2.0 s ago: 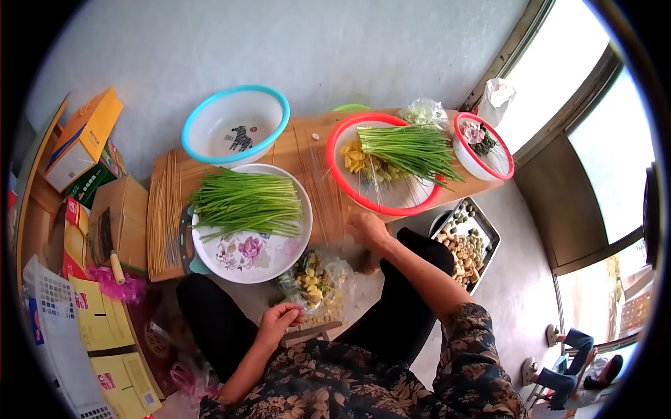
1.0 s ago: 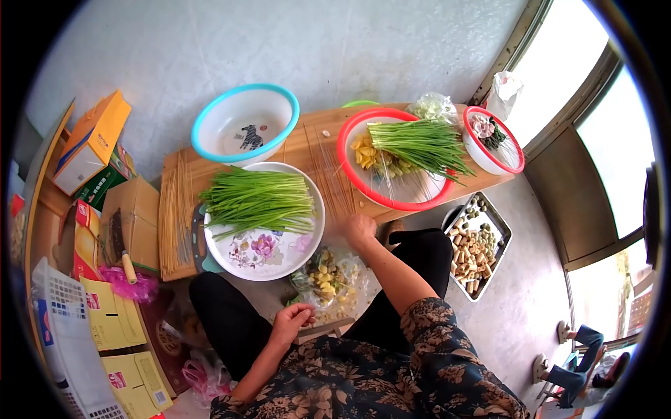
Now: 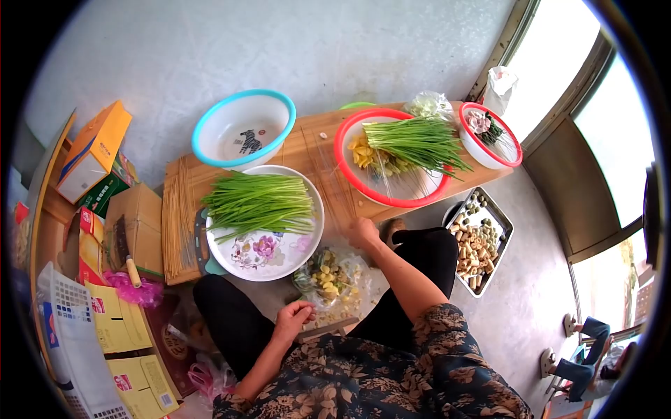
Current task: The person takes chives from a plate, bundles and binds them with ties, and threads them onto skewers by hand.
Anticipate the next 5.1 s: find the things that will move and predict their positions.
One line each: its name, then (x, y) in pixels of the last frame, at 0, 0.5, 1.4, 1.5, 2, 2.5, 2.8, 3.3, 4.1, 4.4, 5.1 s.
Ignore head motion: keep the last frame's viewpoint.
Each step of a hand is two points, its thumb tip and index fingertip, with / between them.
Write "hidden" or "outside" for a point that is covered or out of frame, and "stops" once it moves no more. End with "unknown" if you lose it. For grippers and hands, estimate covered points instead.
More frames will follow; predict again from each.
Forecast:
thin bamboo skewer: (341, 194) (338, 228) (355, 226) (358, 226) (347, 254) (347, 256) (345, 258) (344, 239) (328, 270) (344, 302) (345, 308)
bunch of green chives: hidden hidden hidden hidden (266, 212) (265, 212) (265, 208) (276, 234) (291, 286) (282, 285) (284, 284)
left hand: (309, 309)/(314, 306) (310, 283)/(316, 281) (321, 262)/(324, 264) (303, 233)/(301, 229) (292, 218)/(292, 207) (290, 217)/(291, 210) (286, 207)/(287, 200) (280, 202)/(283, 200) (301, 252)/(305, 249) (283, 250)/(284, 245) (283, 250)/(285, 244)
right hand: (352, 230)/(354, 233) (335, 243)/(338, 253) (352, 235)/(344, 236) (356, 231)/(349, 232) (348, 236)/(342, 238) (345, 238)/(339, 242) (341, 240)/(335, 243) (343, 233)/(335, 238) (323, 240)/(317, 247) (324, 263)/(313, 265) (321, 280)/(308, 269)

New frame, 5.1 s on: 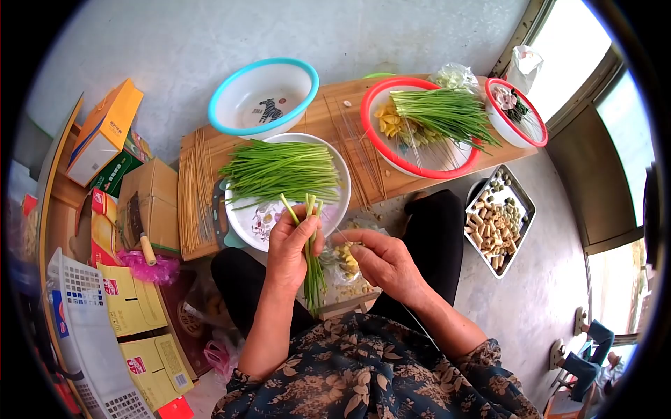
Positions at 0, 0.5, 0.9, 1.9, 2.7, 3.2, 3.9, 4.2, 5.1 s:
thin bamboo skewer: (380, 283) (381, 283) (382, 284) (392, 274) (380, 279) (381, 278) (382, 278) (380, 274) hidden
left hand: (313, 219)/(314, 212) (314, 219)/(317, 213) (315, 221)/(316, 215) (285, 208)/(302, 206) (311, 217)/(318, 212) (312, 218)/(318, 212) (319, 221)/(324, 216) (321, 218)/(330, 214) (314, 218)/(313, 214)

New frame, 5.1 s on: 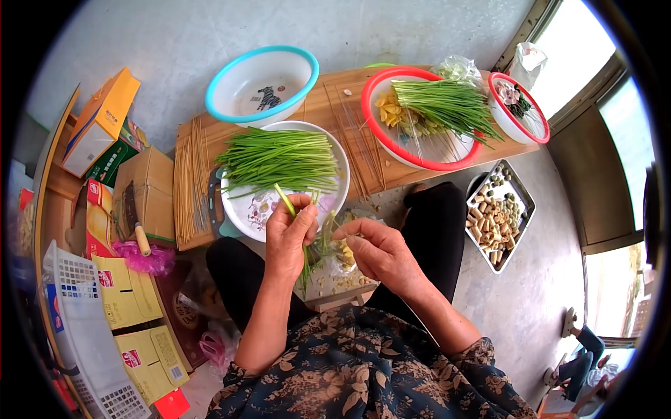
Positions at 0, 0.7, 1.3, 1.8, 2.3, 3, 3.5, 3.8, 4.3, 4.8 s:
bunch of green chives: (317, 245) (317, 246) (323, 240) (319, 242) (319, 243) (323, 240) (325, 240) (327, 238) stops
left hand: (311, 208)/(311, 202) (312, 209)/(312, 204) (325, 218)/(321, 213) (314, 209)/(316, 204) (315, 209)/(317, 204) (317, 209)/(317, 206) (318, 211)/(316, 208) (320, 215)/(320, 210) (297, 200)/(310, 195) (316, 209)/(321, 202)

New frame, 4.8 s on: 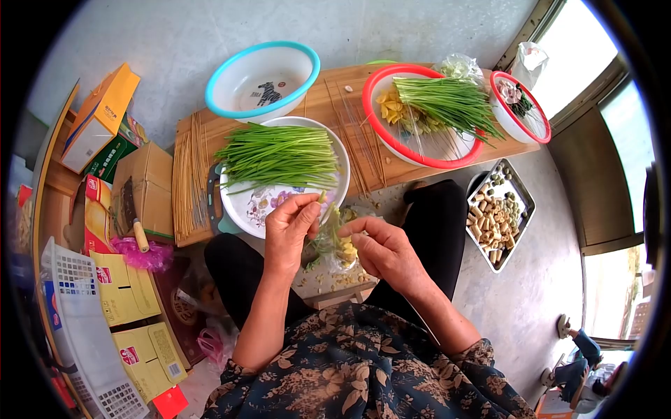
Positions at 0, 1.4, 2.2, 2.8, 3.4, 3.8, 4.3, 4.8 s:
thin bamboo skewer: hidden (381, 270) (379, 262) (388, 257) (408, 235) (405, 234) (404, 235) (398, 247)
bunch of green chives: (327, 230) (327, 230) (310, 241) (347, 241) (377, 223) (377, 222) (375, 223) (367, 232)
bunch of green chives: hidden hidden hidden hidden (288, 172) (285, 177) (284, 158) (302, 217)
left hand: (316, 205)/(322, 198) (316, 207)/(326, 207) (322, 215)/(335, 215) (339, 215)/(344, 208) (322, 179)/(323, 167) (318, 185)/(322, 179) (300, 143)/(300, 140) (301, 174)/(308, 172)

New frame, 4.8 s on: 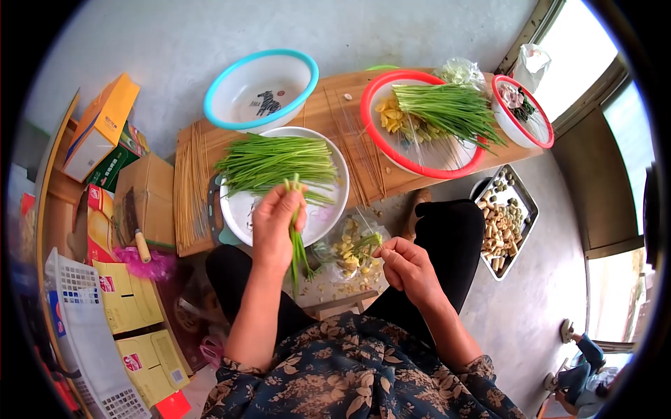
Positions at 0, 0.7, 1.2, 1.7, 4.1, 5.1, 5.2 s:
thin bamboo skewer: (394, 264) (364, 288) stops
bunch of green chives: (363, 249) (330, 259) (331, 263) (333, 265) (332, 260) stops
bunch of green chives: (297, 236) (304, 265) (304, 267) (304, 268) (308, 256) (303, 256) (303, 256)
left hand: (294, 193)/(302, 190) (302, 223)/(306, 218) (299, 224)/(304, 220) (300, 224)/(306, 220) (310, 227)/(307, 223) (301, 221)/(311, 216) (302, 222)/(311, 216)
right hand: (386, 250)/(378, 257) (352, 265)/(343, 272) (351, 270)/(343, 276) (350, 273)/(344, 278) (350, 266)/(346, 272) stops

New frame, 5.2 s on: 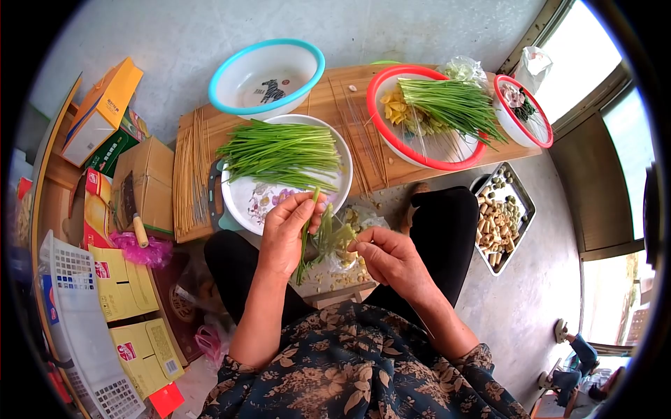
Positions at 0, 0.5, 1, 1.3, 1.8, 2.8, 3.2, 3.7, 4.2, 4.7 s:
thin bamboo skewer: (375, 270) (376, 270) (377, 269) (378, 266) (388, 263) (394, 254) (408, 238) (409, 231) (408, 233) (401, 237)
bunch of green chives: (340, 239) (339, 239) (339, 240) (339, 240) (333, 246) (344, 254) (384, 226) (378, 221) (377, 223) (373, 224)
bunch of green chives: (310, 237) (313, 237) (322, 230) (327, 232) (325, 242) (339, 251) (380, 223) (375, 217) (373, 218) (369, 221)
bunch of green chives: hidden hidden hidden hidden hidden hidden (290, 176) (290, 176) (284, 175) (305, 228)
left hand: (311, 201)/(320, 196) (312, 202)/(322, 198) (315, 205)/(327, 207) (321, 210)/(329, 208) (348, 225)/(356, 219) (365, 233)/(369, 228) (307, 192)/(310, 189) (315, 186)/(321, 183) (314, 171)/(317, 166) (317, 173)/(317, 172)

